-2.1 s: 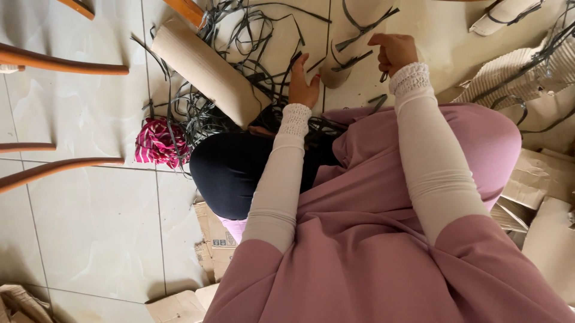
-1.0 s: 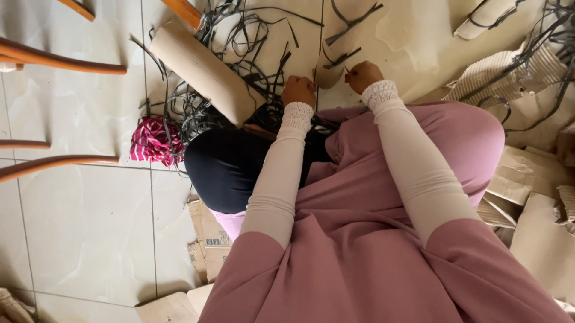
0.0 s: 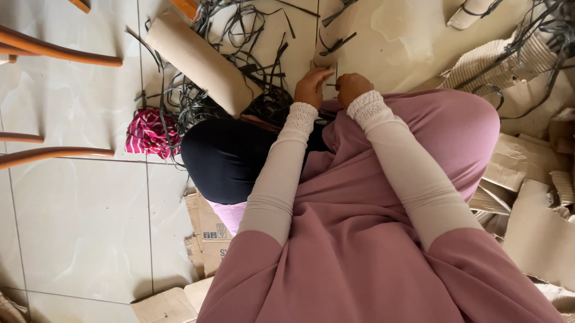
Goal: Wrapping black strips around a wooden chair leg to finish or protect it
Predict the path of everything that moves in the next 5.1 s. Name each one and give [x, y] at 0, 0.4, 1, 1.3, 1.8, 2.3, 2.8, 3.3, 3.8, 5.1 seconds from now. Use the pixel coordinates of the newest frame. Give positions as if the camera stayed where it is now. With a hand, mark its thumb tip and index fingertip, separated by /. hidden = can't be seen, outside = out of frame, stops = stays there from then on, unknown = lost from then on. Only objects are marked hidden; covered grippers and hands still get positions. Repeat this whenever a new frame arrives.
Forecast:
short black plastic strip: [331, 83] [333, 80] [328, 76] [328, 74] [322, 79] [321, 75] [324, 83] [326, 81] [329, 76] [332, 78]
left hand: [321, 76]/[332, 66] [330, 84]/[340, 79] [330, 85]/[330, 83] [328, 84]/[328, 75] [315, 77]/[320, 73] [316, 75]/[317, 70] [330, 78]/[325, 82] [315, 84]/[322, 97] [308, 76]/[318, 83] [327, 74]/[326, 74]
right hand: [343, 92]/[340, 89] [338, 89]/[339, 94] [341, 85]/[335, 81] [342, 81]/[339, 81] [330, 80]/[325, 80] [334, 87]/[327, 86] [333, 87]/[331, 90] [342, 81]/[337, 81] [353, 79]/[345, 77] [349, 78]/[344, 78]

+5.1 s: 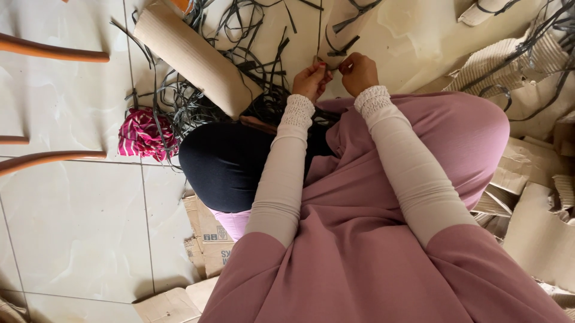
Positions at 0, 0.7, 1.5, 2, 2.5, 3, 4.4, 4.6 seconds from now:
left hand: [325, 65]/[324, 65] [329, 73]/[328, 75] [335, 70]/[326, 69] [338, 67]/[327, 72] [334, 71]/[322, 75] [332, 71]/[325, 82] [332, 72]/[330, 80] [332, 72]/[331, 76]
right hand: [348, 69]/[342, 69] [349, 69]/[342, 70] [335, 82]/[332, 81] [328, 82]/[332, 75] [331, 78]/[333, 76] [331, 76]/[334, 78] [339, 74]/[335, 78] [335, 77]/[333, 76]

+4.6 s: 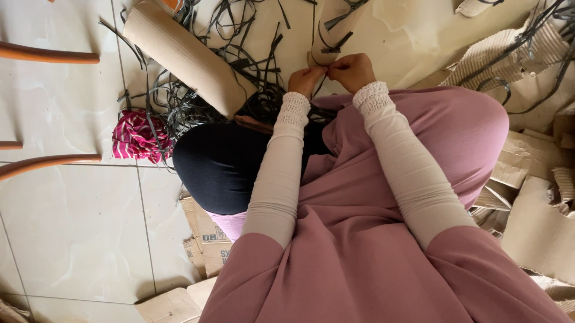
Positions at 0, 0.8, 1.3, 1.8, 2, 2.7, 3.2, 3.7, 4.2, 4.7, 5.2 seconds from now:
left hand: [326, 69]/[325, 73] [324, 70]/[311, 79] [324, 69]/[310, 80] [323, 73]/[326, 75] [322, 75]/[321, 74] [324, 73]/[323, 72] [321, 74]/[320, 71] [322, 73]/[320, 72] [320, 73]/[321, 73] [317, 72]/[317, 73] [306, 71]/[304, 69]
right hand: [329, 74]/[327, 73] [327, 74]/[327, 72] [328, 73]/[327, 72] [326, 69]/[325, 70] [327, 71]/[329, 73] [327, 73]/[327, 77] [327, 73]/[326, 76] [336, 66]/[339, 61] [338, 64]/[340, 59] [347, 60]/[347, 56] [339, 74]/[341, 69]

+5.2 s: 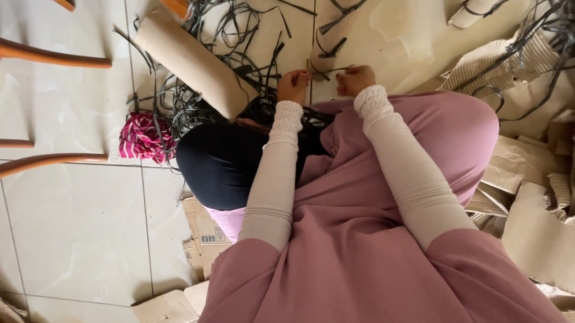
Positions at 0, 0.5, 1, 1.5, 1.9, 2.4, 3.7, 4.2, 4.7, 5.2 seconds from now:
round wooden chair: [341, 14] [341, 14] outside outside outside outside outside outside outside outside
left hand: [305, 74]/[304, 73] [295, 110]/[296, 101] [305, 105]/[308, 96] [307, 88]/[310, 80] [304, 89]/[312, 83] [306, 92]/[314, 86] outside outside outside [378, 30]/outside
right hand: [336, 77]/[339, 74] [336, 88]/[342, 77] [311, 60]/[343, 35] [312, 52]/[329, 28] [347, 63]/[364, 42] [393, 69]/[415, 53] [420, 57]/[459, 43] [417, 63]/[459, 51] [422, 66]/[469, 60] [457, 12]/[531, 5]

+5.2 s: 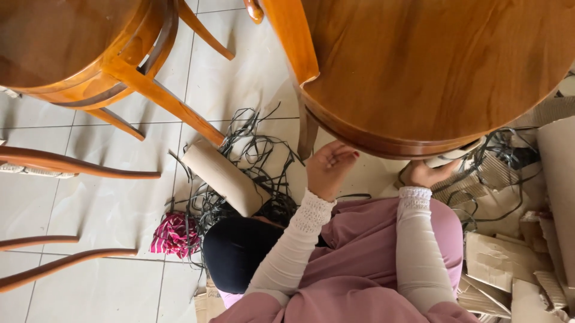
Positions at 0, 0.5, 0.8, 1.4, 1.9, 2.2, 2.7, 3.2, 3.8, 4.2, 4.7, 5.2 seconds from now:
round wooden chair: [427, 63] [427, 58] [425, 60] [371, 66] [378, 108] stops
curved brown cardboard sheet: [225, 177] [225, 177] [225, 177] [225, 177] [225, 177] [210, 169] [202, 175] [201, 173] [213, 172] [235, 183] [280, 193] [336, 167]
left hand: [358, 157]/[350, 140] [322, 125]/[308, 108] [318, 130]/[303, 111] [306, 153]/[287, 140] [298, 184]/[295, 169] [257, 204]/[251, 196] [261, 201]/[262, 197] [259, 198]/[258, 192] [248, 187]/[237, 169] [242, 178]/[239, 176] [245, 182]/[257, 175] [295, 179]/[293, 172]
right hand: [413, 142]/[457, 140] [417, 149]/[464, 150] [417, 150]/[459, 149] [403, 127]/[441, 110] [333, 185]/[350, 164] [300, 206]/[296, 198] [271, 199]/[271, 184] [268, 184]/[270, 191] [273, 169]/[273, 165] [290, 173]/[287, 172] [305, 205]/[315, 172] [322, 183]/[324, 169]

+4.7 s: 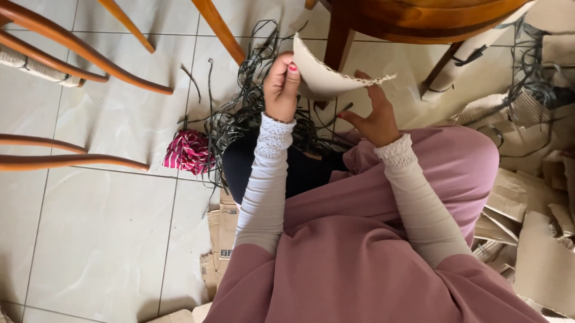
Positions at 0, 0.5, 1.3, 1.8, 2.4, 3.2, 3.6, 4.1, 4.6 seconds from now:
curved brown cardboard sheet: [331, 77] [379, 74] [357, 60] [346, 69] [346, 69] [347, 50] [343, 48] stops
long black plastic strip: hidden hidden hidden [337, 127] [326, 109] [375, 97] [387, 95] [366, 80] [376, 77]
left hand: [293, 65]/[304, 62] [320, 104]/[318, 98] [377, 134]/[360, 120] [338, 126]/[342, 123] [327, 104]/[320, 96] [355, 88]/[320, 52] [355, 61]/[325, 34] [350, 61]/[326, 38] [346, 62]/[327, 40]
right hand: [340, 114]/[357, 76] [353, 103]/[358, 87] [341, 101]/[344, 91] [348, 102]/[356, 96] [336, 128]/[333, 117] [377, 107]/[377, 103] [390, 105]/[386, 102] [365, 87]/[364, 88] [378, 87]/[375, 83]

